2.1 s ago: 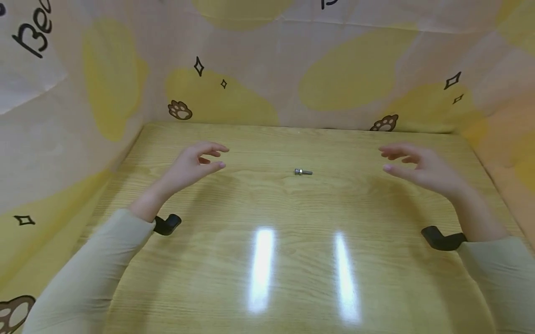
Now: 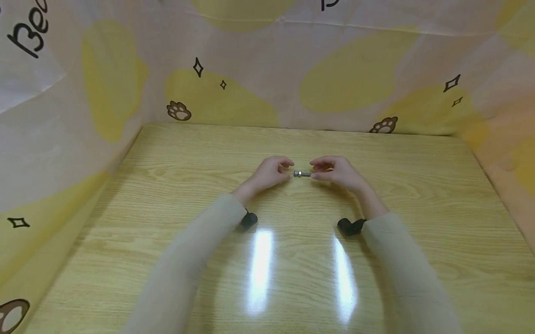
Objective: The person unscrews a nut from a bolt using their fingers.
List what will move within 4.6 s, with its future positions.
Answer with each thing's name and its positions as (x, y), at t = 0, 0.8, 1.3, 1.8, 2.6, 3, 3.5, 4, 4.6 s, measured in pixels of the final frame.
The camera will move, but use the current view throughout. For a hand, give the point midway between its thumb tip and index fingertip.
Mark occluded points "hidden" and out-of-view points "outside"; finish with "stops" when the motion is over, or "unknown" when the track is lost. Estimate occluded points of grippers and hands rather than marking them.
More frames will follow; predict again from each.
right hand: (308, 170) (298, 174) (296, 174) (298, 164) (302, 163) (299, 163) (299, 164) (296, 168) (296, 169)

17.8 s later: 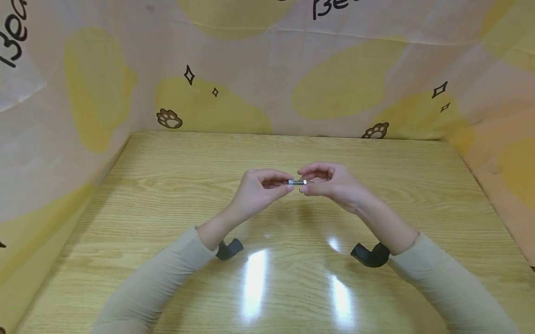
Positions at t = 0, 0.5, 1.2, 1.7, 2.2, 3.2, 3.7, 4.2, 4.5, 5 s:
right hand: (298, 182) (301, 182) (301, 178) (302, 180) (302, 177) (303, 175) (303, 176) (304, 177) (304, 173) (306, 171)

